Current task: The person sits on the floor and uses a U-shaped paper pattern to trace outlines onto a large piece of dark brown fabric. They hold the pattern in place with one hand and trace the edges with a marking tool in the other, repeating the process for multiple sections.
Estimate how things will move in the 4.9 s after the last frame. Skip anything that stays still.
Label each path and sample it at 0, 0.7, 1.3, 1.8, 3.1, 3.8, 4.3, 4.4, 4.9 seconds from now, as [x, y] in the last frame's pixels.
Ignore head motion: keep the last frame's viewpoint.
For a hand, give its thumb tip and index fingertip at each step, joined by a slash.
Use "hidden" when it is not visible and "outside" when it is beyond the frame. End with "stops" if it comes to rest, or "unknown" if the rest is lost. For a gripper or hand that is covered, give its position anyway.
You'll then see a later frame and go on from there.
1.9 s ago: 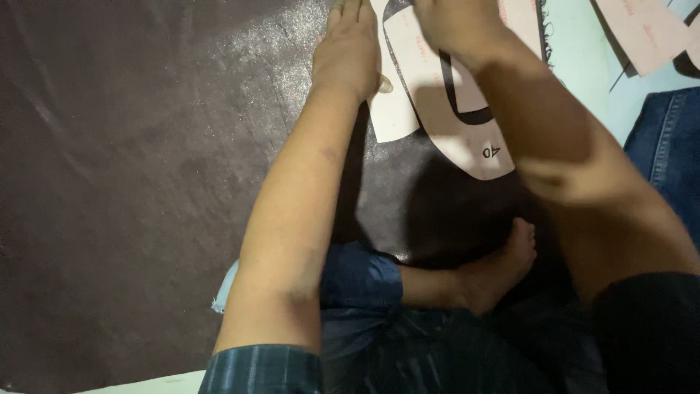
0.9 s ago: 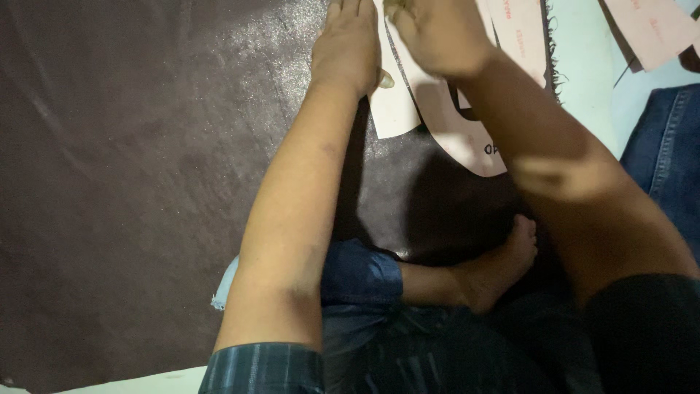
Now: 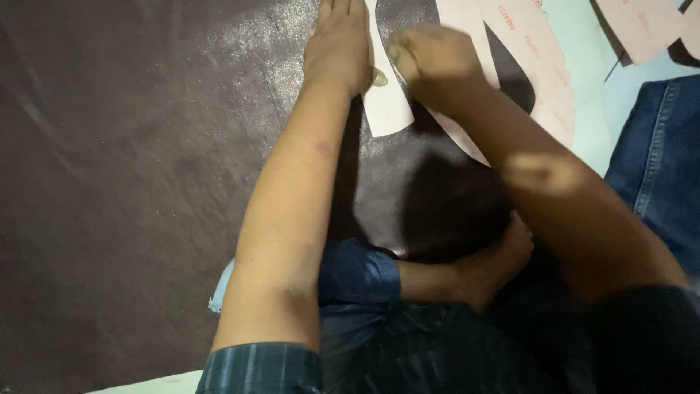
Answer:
U-shaped paper pattern marked 41: [385, 93] [460, 25] [483, 18] [483, 32] [376, 76] stops
U-shaped paper pattern marked 40: [550, 98] [513, 149] [547, 158] hidden [690, 43] stops
thin marking pen: [394, 55] [547, 83] hidden hidden [414, 95] [422, 90] [427, 109] [427, 109] [395, 51]
left hand: [379, 84]/[360, 7] [374, 61]/[371, 44] [381, 111]/[366, 37] [373, 108]/[363, 39] [384, 113]/[369, 37] stops
right hand: [400, 48]/[396, 50] [540, 94]/[547, 86] [572, 130]/[592, 125] unknown

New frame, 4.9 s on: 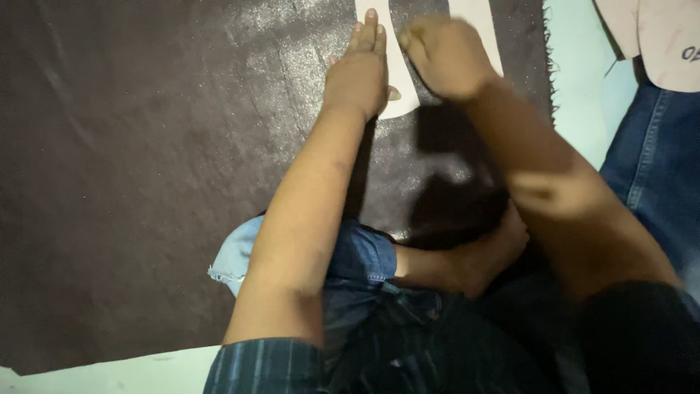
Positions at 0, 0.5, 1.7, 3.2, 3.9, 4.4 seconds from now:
thin marking pen: [405, 37] [436, 102] [400, 114] [429, 102] [444, 95] [392, 114]
left hand: [390, 99]/[381, 24] [392, 100]/[379, 21] [389, 99]/[379, 24] [392, 100]/[379, 24] [398, 92]/[395, 55] [470, 129]/[461, 93]
right hand: [407, 39]/[412, 38] [429, 101]/[432, 99] [408, 116]/[401, 121] [423, 104]/[422, 104] [447, 94]/[441, 97] [394, 114]/[393, 114]

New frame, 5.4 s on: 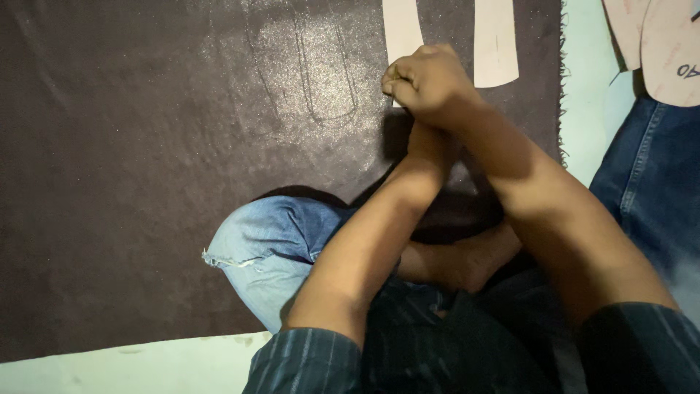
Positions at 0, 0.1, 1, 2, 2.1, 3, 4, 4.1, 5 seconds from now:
U-shaped paper pattern marked 41: [401, 22] [401, 22] [401, 22] outside outside [532, 81] [477, 117] [476, 117] [474, 110]
thin marking pen: [390, 84] [390, 84] [390, 92] [621, 74] [623, 75] [639, 78] [566, 83] [566, 83] [560, 79]
left hand: [465, 124]/[466, 98] [463, 125]/[465, 98] [467, 127]/[469, 96] [360, 93]/[360, 80] [348, 117]/[348, 107] [422, 172]/[416, 134] [449, 153]/[441, 113] [449, 153]/[441, 114] [457, 147]/[440, 98]
right hand: [389, 87]/[391, 87] [390, 85]/[389, 86] [394, 86]/[389, 90] [621, 82]/[610, 68] [582, 99]/[561, 99] [611, 73]/[628, 46] [541, 89]/[555, 74] [542, 90]/[553, 75] [533, 90]/[552, 71]

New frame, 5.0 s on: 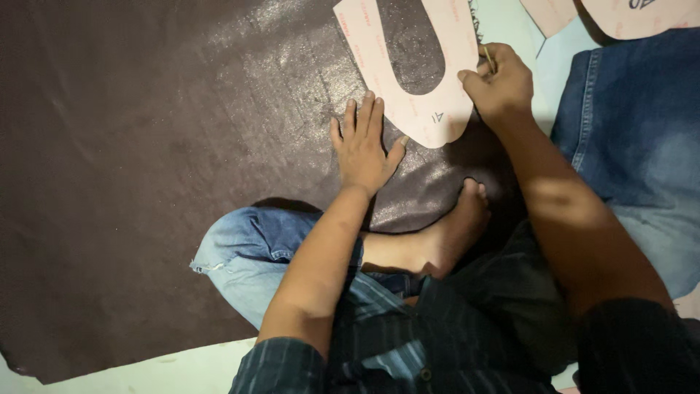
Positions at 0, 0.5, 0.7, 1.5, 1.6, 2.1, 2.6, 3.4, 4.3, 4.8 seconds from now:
left hand: [404, 141]/[378, 99] [408, 138]/[368, 95] [412, 136]/[367, 92] [411, 139]/[366, 87] [409, 137]/[365, 89] [409, 137]/[365, 88] [410, 137]/[366, 89] [409, 137]/[367, 89] [406, 137]/[366, 88] [380, 120]/[368, 89]

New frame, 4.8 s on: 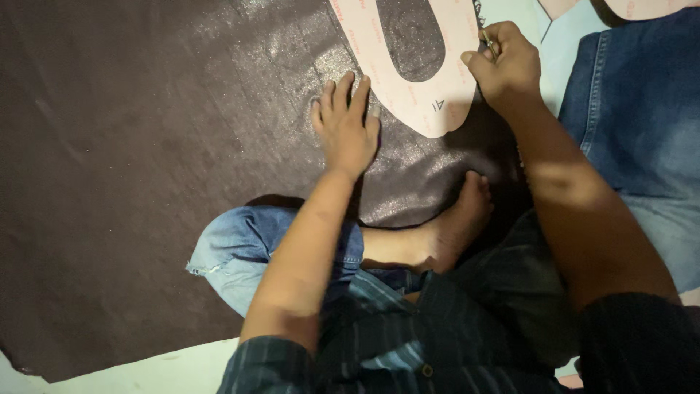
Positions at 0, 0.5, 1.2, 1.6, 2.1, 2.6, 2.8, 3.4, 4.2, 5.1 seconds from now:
thin marking pen: [488, 42] [491, 45] [491, 44] [490, 47] [492, 47] [492, 47] [491, 48] [493, 46] [495, 51] [498, 52]
left hand: [377, 111]/[363, 79] [378, 88]/[349, 31] [379, 84]/[350, 30] [378, 84]/[350, 31] [379, 83]/[350, 30] [378, 82]/[350, 29] [379, 83]/[350, 28] [371, 77]/[351, 31] [392, 104]/[361, 31] [392, 103]/[347, 35]

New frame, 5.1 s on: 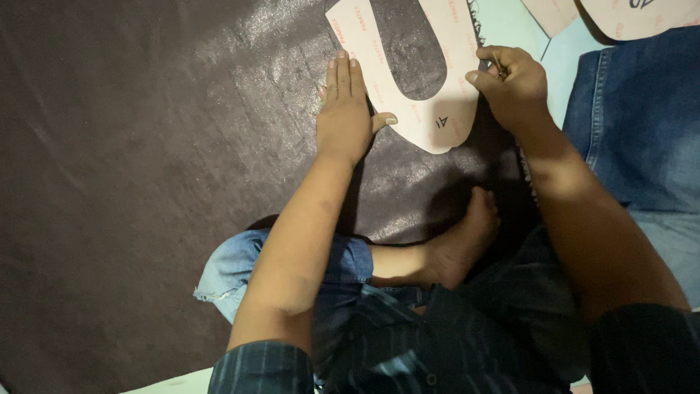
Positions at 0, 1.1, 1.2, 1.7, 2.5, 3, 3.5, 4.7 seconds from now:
thin marking pen: [499, 69] [375, 29] [353, 42] [346, 61] hidden hidden hidden [358, 65]
left hand: [396, 122]/[349, 57] [391, 104]/[384, 78] [421, 73]/[407, 55] [412, 76]/[404, 77] [394, 117]/[358, 70] [396, 119]/[359, 71] [396, 119]/[364, 72] [406, 120]/[392, 94]
right hand: [473, 78]/[482, 57] [387, 19]/[382, 20] [353, 29]/[355, 29] [342, 55]/[350, 52] [372, 27]/[383, 2] [373, 32]/[383, 2] [373, 31]/[384, 3] [356, 63]/[358, 63]

